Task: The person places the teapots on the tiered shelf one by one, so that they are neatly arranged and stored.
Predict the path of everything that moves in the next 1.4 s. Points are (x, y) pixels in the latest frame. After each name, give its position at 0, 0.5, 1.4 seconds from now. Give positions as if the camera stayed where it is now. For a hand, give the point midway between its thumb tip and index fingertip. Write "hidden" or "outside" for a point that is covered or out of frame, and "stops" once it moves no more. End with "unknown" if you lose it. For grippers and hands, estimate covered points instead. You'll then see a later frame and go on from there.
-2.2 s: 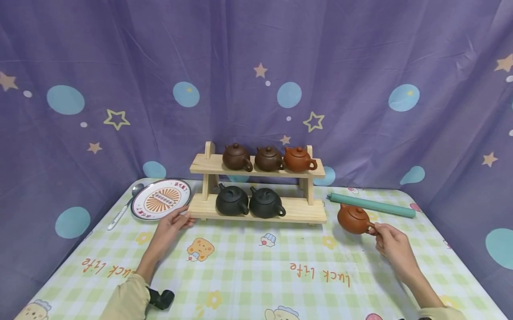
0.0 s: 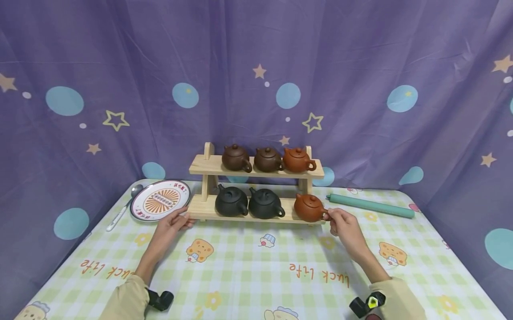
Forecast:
right hand: (321, 214) (315, 213) (309, 210)

